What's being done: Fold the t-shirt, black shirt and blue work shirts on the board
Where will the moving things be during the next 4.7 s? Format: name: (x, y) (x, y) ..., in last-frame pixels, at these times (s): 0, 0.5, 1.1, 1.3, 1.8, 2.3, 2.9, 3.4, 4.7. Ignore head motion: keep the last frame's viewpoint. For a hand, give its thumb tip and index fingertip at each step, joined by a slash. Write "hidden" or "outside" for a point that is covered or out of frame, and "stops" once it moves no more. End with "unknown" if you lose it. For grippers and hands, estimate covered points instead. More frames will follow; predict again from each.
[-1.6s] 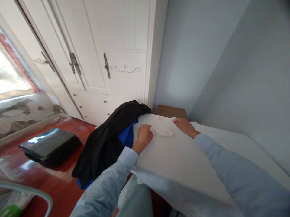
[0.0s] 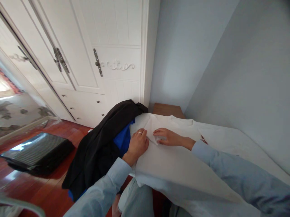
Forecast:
white t-shirt: (184, 160) (181, 161) (180, 162) (181, 163) (180, 165) (179, 164) (179, 163) (178, 163) (179, 166)
right hand: (157, 141)/(152, 135) (157, 136)/(154, 137) (159, 146)/(154, 139) (159, 143)/(157, 142) (168, 139)/(165, 141) (166, 135)/(164, 135) (168, 129)/(168, 130) (168, 124)/(169, 124) (161, 141)/(160, 141)

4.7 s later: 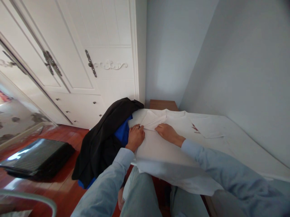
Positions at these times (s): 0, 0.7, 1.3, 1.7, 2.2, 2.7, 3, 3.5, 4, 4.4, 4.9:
white t-shirt: (174, 151) (173, 149) (171, 147) (172, 148) (173, 149) (172, 149) (172, 149) (171, 148) (171, 147) (169, 146) (172, 147)
left hand: (142, 130)/(144, 126) (142, 133)/(148, 130) (142, 134)/(148, 130) (143, 133)/(148, 130) (142, 133)/(148, 127) (141, 135)/(150, 132) (140, 135)/(150, 132) (141, 135)/(150, 133) (143, 133)/(147, 128) stops
right hand: (158, 132)/(156, 133) (159, 117)/(158, 116) (158, 113)/(159, 115) (159, 121)/(165, 118) (164, 119)/(167, 119) (152, 121)/(150, 120) (154, 118)/(153, 114) (153, 113)/(151, 111) (147, 116)/(144, 113) (143, 116)/(144, 113) (144, 121)/(144, 115)

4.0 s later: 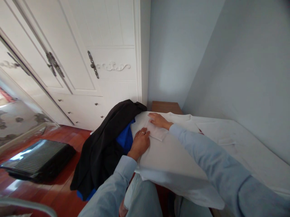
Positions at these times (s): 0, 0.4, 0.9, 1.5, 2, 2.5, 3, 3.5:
white t-shirt: (178, 156) (176, 154) (179, 156) (190, 158) stops
left hand: (147, 138)/(150, 132) (149, 137)/(151, 133) (150, 137)/(151, 132) (149, 135)/(149, 131) (170, 146)/(166, 135) (168, 140)/(165, 131) (170, 147)/(168, 136) (156, 158)/(154, 145)
right hand: (150, 120)/(147, 116) (147, 119)/(147, 116) (147, 124)/(147, 118) (186, 158)/(179, 144) (204, 163)/(196, 148) (190, 136)/(187, 130) (188, 165)/(182, 149) (230, 178)/(221, 160)

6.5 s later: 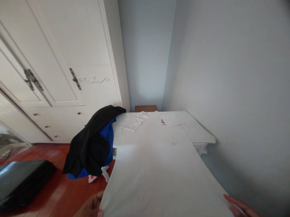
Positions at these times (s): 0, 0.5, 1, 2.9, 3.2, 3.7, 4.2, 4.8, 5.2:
white t-shirt: (156, 158) (153, 153) (152, 128) (152, 128) (151, 128) (151, 125) (150, 125) (151, 126) (150, 128)
left hand: (100, 214)/(111, 184) (88, 182)/(94, 171) (107, 128)/(104, 134) (128, 125)/(124, 125) (123, 123)/(122, 123) (127, 125)/(124, 128) (125, 125)/(122, 127) (123, 124)/(122, 123) (133, 126)/(130, 122)

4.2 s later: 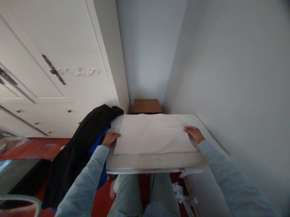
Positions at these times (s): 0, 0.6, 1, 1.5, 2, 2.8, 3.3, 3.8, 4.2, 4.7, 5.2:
left hand: (122, 134)/(118, 137) (120, 133)/(118, 130) (131, 133)/(128, 127) (131, 133)/(128, 127) (138, 127)/(134, 121) (141, 130)/(139, 124) stops
right hand: (182, 130)/(185, 128) (185, 131)/(185, 128) (176, 129)/(175, 126) (176, 130)/(176, 126) (170, 128)/(171, 122) (170, 125)/(170, 121) (175, 122)/(176, 119) (160, 127)/(158, 129) (166, 120)/(169, 116) (164, 121)/(165, 119) (165, 122)/(166, 122)

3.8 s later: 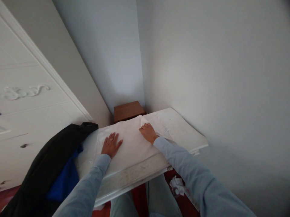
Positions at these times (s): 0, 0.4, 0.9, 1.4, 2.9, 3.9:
right hand: (141, 131)/(140, 133) (145, 122)/(148, 117) (145, 123)/(145, 120) (146, 124)/(147, 123) unknown

